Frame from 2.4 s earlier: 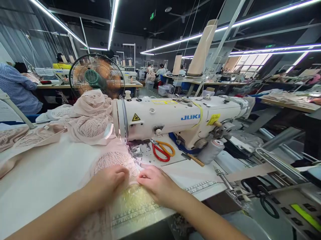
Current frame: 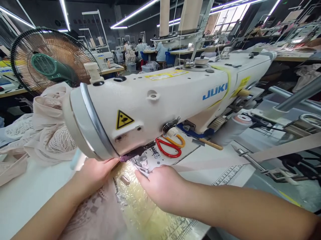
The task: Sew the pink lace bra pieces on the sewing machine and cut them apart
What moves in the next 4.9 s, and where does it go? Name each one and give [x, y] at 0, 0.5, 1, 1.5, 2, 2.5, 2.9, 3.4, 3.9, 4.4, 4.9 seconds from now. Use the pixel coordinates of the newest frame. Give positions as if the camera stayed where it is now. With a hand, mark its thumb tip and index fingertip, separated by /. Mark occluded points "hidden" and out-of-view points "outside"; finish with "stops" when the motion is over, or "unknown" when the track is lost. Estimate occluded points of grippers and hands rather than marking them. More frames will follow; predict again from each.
pink lace bra piece: [98, 217] [100, 222] [114, 200] [115, 198] [115, 200] [116, 198] [116, 195] [114, 192] [114, 193] [113, 189] [111, 188]
left hand: [114, 165]/[122, 161] [109, 188]/[104, 198] [106, 202]/[121, 178] [121, 204]/[126, 194] [125, 214]/[140, 197] [139, 202]/[137, 186] [137, 187]/[136, 176] [135, 180]/[133, 171] [135, 176]/[132, 170] [134, 175]/[130, 166] [133, 177]/[126, 171]
right hand: [158, 195]/[136, 172] [144, 215]/[132, 181] [146, 213]/[139, 217] [149, 221]/[146, 218] [154, 227]/[152, 223] [156, 214]/[144, 193] [150, 207]/[147, 201] [147, 199]/[146, 196] [147, 196]/[145, 193] [147, 193]/[144, 189] [146, 189]/[140, 180]

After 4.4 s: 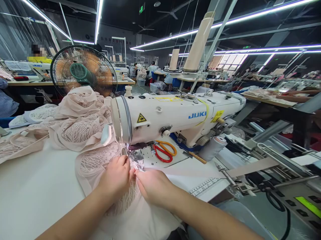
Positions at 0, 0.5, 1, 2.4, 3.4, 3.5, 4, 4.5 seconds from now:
pink lace bra piece: [109, 180] [108, 179] [109, 177] [114, 164] [111, 157] [112, 156] [107, 153] [102, 150]
left hand: [132, 167]/[130, 161] [131, 169]/[126, 164] [131, 193]/[125, 172] [111, 165]/[111, 148] [140, 201]/[142, 189] [138, 206]/[140, 189] [131, 193]/[137, 178] [126, 175]/[133, 171]
right hand: [141, 182]/[139, 181] [141, 179]/[136, 173] [149, 190]/[142, 186] [148, 184]/[135, 168] [158, 204]/[157, 206] [163, 209]/[158, 211] [157, 200]/[149, 200] [149, 186]/[141, 182]

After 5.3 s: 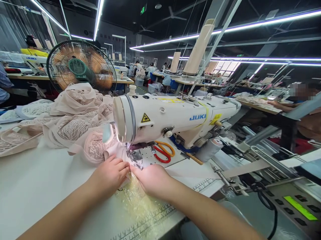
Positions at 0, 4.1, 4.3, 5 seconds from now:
red and orange scissors: [162, 151] outside outside outside
pink lace bra piece: [70, 130] outside outside hidden
right hand: [143, 183]/[131, 165] outside outside unknown

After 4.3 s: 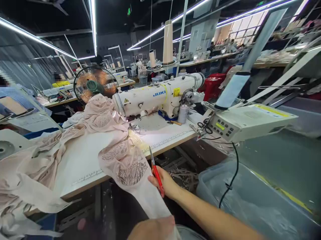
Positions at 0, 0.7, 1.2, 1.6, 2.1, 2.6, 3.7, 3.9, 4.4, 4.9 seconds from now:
red and orange scissors: [156, 173] [150, 178] [145, 181] [138, 199] [155, 203] [141, 195] [132, 183] [132, 181] [130, 184] [126, 182]
pink lace bra piece: [120, 162] [119, 185] [116, 212] [129, 191] [143, 230] [127, 229] [136, 211] [136, 209] [136, 210] [134, 211]

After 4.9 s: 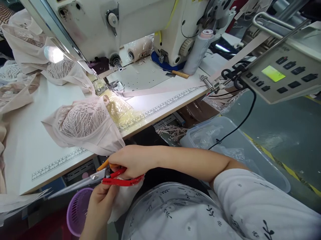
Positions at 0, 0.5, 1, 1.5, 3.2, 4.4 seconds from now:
red and orange scissors: [104, 176] [149, 185] [142, 186] [141, 174] hidden [133, 172]
pink lace bra piece: [123, 197] [125, 194] [120, 194] [113, 193] [133, 183] [117, 192]
left hand: [118, 180]/[123, 180] [115, 180]/[119, 183] [118, 178]/[122, 184] [123, 183]/[125, 177] [119, 190]/[124, 191] [107, 190]/[112, 187]
right hand: [121, 178]/[121, 171] [152, 190]/[155, 184] [140, 196]/[146, 189] [136, 190]/[146, 174] unknown

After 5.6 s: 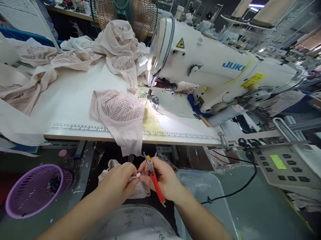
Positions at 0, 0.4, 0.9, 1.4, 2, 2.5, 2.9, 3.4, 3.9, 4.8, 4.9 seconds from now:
red and orange scissors: [153, 176] [151, 180] [150, 171] [147, 180] [147, 180] [145, 180] [144, 183] [139, 183] [143, 184] [143, 178] [144, 176]
pink lace bra piece: [133, 185] [131, 185] [130, 191] [121, 191] [120, 193] [117, 193] [115, 192] [113, 189] [116, 191] [120, 190] [121, 190]
left hand: [135, 176]/[129, 182] [136, 181]/[136, 183] [137, 176]/[123, 183] [129, 172]/[118, 178] [128, 173]/[115, 180] [126, 173]/[115, 178] [126, 174]/[114, 179] [124, 172]/[113, 181] [128, 173]/[114, 180] [127, 174]/[117, 181] [127, 174]/[118, 182]
right hand: [138, 182]/[148, 175] [141, 178]/[145, 176] [140, 188]/[143, 173] [140, 197]/[153, 181] [140, 197]/[150, 181] [137, 198]/[150, 181] [139, 194]/[148, 184] [133, 196]/[145, 185] [137, 198]/[148, 184] [135, 186]/[147, 182] [135, 182]/[148, 178]

